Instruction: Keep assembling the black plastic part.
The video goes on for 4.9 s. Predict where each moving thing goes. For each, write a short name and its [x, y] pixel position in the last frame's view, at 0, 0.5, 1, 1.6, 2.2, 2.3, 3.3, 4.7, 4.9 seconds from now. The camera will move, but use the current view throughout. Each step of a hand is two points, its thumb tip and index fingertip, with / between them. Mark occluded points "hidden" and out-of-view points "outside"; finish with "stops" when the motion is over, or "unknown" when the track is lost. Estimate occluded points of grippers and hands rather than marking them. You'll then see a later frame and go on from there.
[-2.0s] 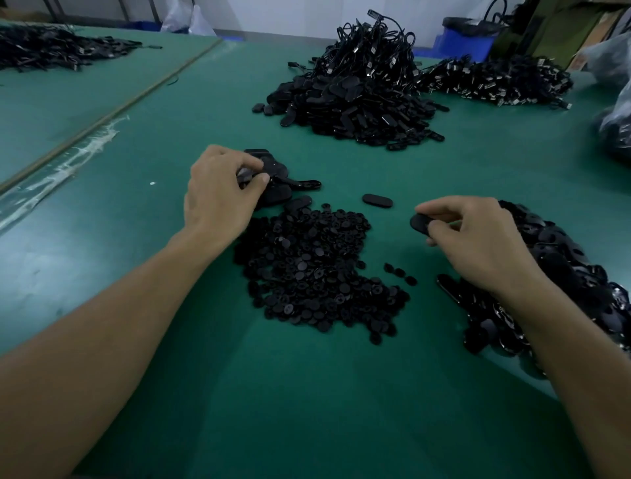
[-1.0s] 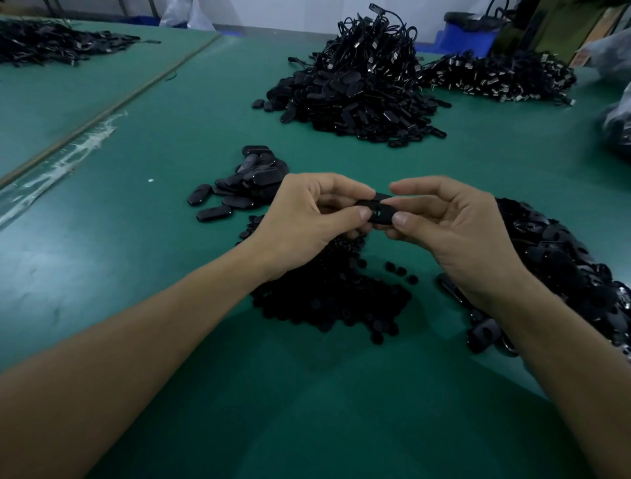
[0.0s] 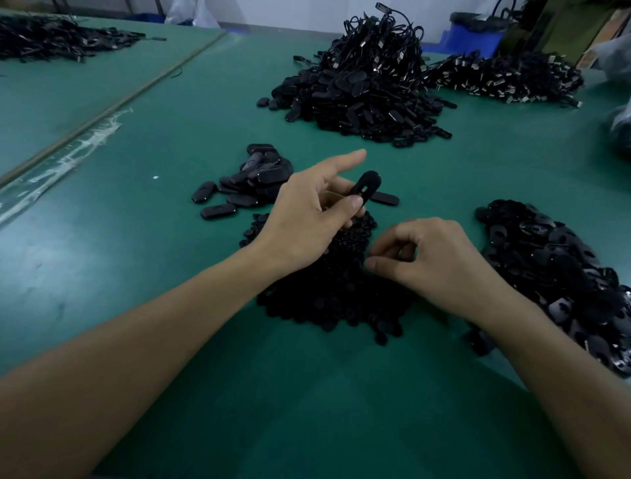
black oval plastic shell: [364, 188] [363, 196] [378, 208] [382, 213] [371, 220] [369, 220] [375, 216] [279, 167] [265, 166]
small round black button: hidden [381, 232] [386, 210] hidden hidden hidden hidden hidden hidden
left hand: [354, 200]/[365, 153] [354, 202]/[363, 181] [371, 214]/[382, 193] [373, 218]/[386, 203] [367, 224]/[381, 212] [365, 221]/[376, 211] [377, 225]/[379, 207] [279, 171]/[280, 154] [271, 172]/[263, 156]
right hand: [364, 264]/[370, 261] [385, 224]/[382, 232] [389, 216]/[389, 206] [389, 217]/[409, 215] [395, 227]/[404, 226] [388, 229]/[400, 225] [381, 223]/[385, 216] [463, 231]/[475, 243] [461, 233]/[448, 218]

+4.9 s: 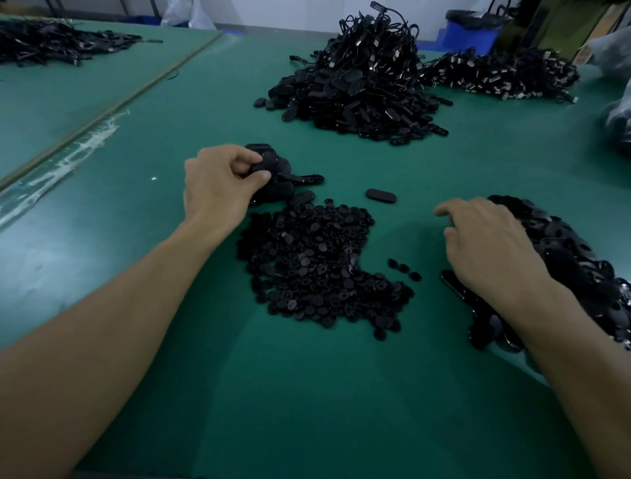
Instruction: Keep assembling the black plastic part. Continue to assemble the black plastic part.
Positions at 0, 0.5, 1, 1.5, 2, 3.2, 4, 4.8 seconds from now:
black oval plastic shell: [262, 166] [249, 174] hidden hidden hidden hidden hidden hidden
black oval plastic shell: hidden [440, 226] [423, 215] [380, 231] [411, 216] [354, 194] [358, 199] [368, 203]
small round black button: hidden hidden hidden hidden hidden hidden [379, 243] [393, 210]
left hand: [268, 171]/[261, 156] [261, 163]/[259, 151] [352, 197]/[352, 193] [367, 230]/[374, 214] [360, 218]/[363, 212] [339, 190]/[343, 177] [345, 197]/[348, 186] [354, 205]/[359, 193]
right hand: [458, 229]/[445, 214] [436, 223]/[434, 223] [427, 219]/[419, 198] [379, 236]/[384, 222] [406, 210]/[417, 213] [365, 260]/[372, 265] [378, 235]/[380, 243] [383, 214]/[391, 209]

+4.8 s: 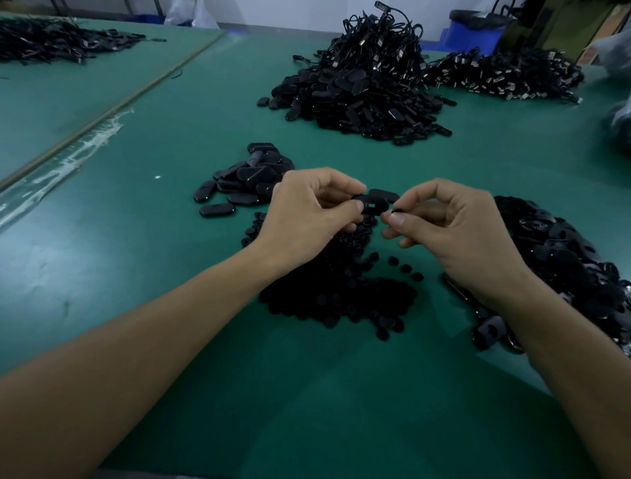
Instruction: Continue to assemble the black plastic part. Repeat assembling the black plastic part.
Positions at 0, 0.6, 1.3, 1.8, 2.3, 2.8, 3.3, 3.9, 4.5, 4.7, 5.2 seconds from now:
black oval plastic shell: [371, 204] [380, 203] [378, 210] [365, 198] [379, 212] [381, 215] [360, 196] [267, 169] hidden hidden hidden
black oval plastic shell: hidden hidden hidden hidden hidden hidden hidden [415, 226] [399, 212] [395, 214] [379, 206]
left hand: [357, 206]/[362, 195] [371, 212]/[373, 201] [371, 218]/[379, 205] [372, 204]/[374, 190] [375, 219]/[375, 204] [382, 225]/[381, 207] [354, 201]/[353, 188] [271, 167]/[270, 150] [351, 178]/[348, 190] [372, 190]/[371, 202] [361, 201]/[368, 195]
right hand: [386, 216]/[394, 211] [383, 206]/[386, 209] [380, 214]/[380, 220] [381, 208]/[377, 193] [383, 219]/[390, 211] [389, 220]/[399, 221] [410, 202]/[393, 189] [414, 232]/[419, 209] [393, 217]/[401, 212] [388, 221]/[401, 212] [397, 218]/[389, 191]

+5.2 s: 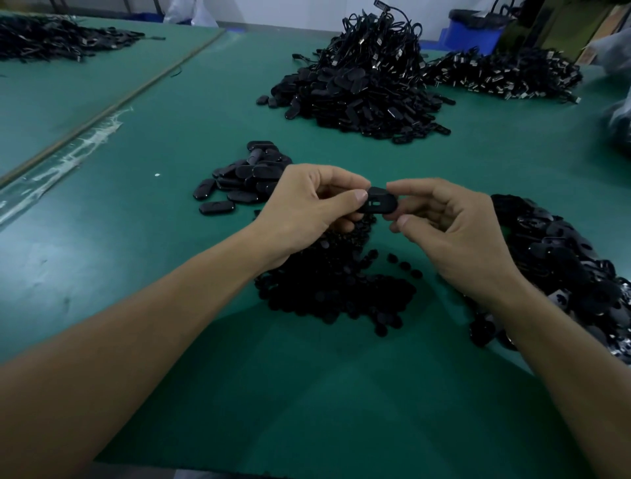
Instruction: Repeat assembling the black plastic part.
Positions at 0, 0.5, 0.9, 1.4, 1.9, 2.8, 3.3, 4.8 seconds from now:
black oval plastic shell: [378, 203] [361, 188] [356, 193] [369, 202] [378, 206] [371, 212] [372, 214] [371, 223]
small round black button: [373, 254] [370, 253] [378, 231] [382, 210] hidden hidden hidden hidden
left hand: [360, 198]/[367, 192] [347, 187]/[358, 180] [345, 198]/[353, 184] [357, 208]/[364, 191] [368, 213]/[375, 201] [370, 216]/[377, 203] [372, 219]/[378, 199] [368, 225]/[375, 217]
right hand: [396, 215]/[388, 188] [367, 253]/[364, 247] [382, 221]/[376, 229] [386, 212]/[379, 207] [384, 207]/[387, 198] [381, 215]/[399, 216] [384, 211]/[383, 204] [382, 224]/[381, 220]

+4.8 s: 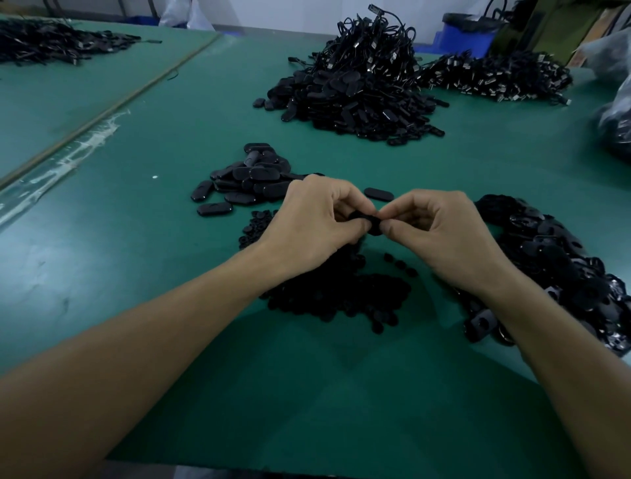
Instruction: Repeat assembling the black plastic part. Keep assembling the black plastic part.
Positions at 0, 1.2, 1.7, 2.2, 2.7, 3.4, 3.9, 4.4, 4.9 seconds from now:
black oval plastic shell: [367, 222] [253, 171] hidden hidden hidden hidden hidden hidden hidden
black oval plastic shell: hidden hidden [419, 228] [413, 230] [387, 196] [351, 182] [361, 192] [377, 200] [377, 207]
left hand: [364, 224]/[371, 216] [263, 161]/[261, 152] [290, 166]/[295, 167] [339, 189]/[343, 185] [371, 205]/[369, 189] [339, 181]/[344, 173] [350, 192]/[353, 181] [370, 203]/[375, 190] [371, 210]/[380, 199]
right hand: [378, 223]/[377, 219] [456, 226]/[473, 241] [411, 232]/[401, 211] [411, 235]/[403, 214] [400, 193]/[405, 196] [356, 256]/[358, 253] [378, 209]/[376, 206] [383, 205]/[384, 198] [383, 210]/[401, 207]

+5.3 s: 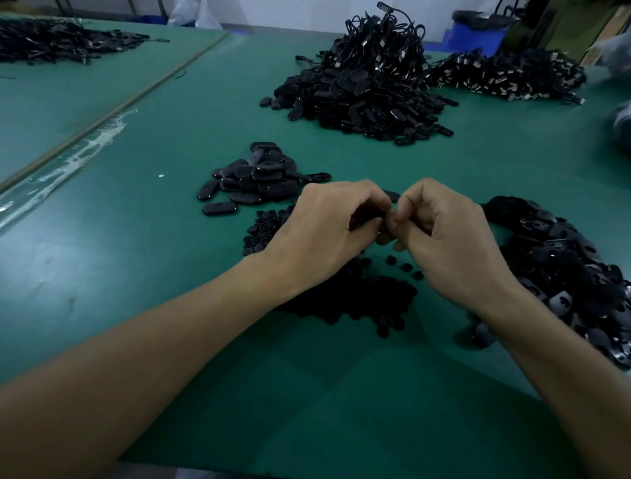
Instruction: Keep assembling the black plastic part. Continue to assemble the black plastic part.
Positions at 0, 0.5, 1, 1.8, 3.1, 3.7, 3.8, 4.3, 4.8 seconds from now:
black oval plastic shell: [370, 212] [376, 214] [379, 216] [357, 200] hidden hidden hidden hidden hidden
black oval plastic shell: hidden hidden hidden hidden [452, 224] [416, 222] [398, 225] [383, 211] [366, 204]
left hand: [373, 221]/[383, 206] [380, 221]/[386, 195] [380, 224]/[381, 207] [352, 203]/[355, 192] [295, 166]/[298, 167] [358, 195]/[356, 185] [371, 207]/[369, 196] [367, 207]/[365, 204] [356, 203]/[358, 198]
right hand: [395, 220]/[399, 222] [386, 221]/[386, 212] [387, 220]/[392, 215] [420, 204]/[410, 189] [452, 225]/[438, 207] [414, 220]/[413, 194] [397, 223]/[406, 195] [382, 225]/[385, 212] [376, 232]/[380, 216]

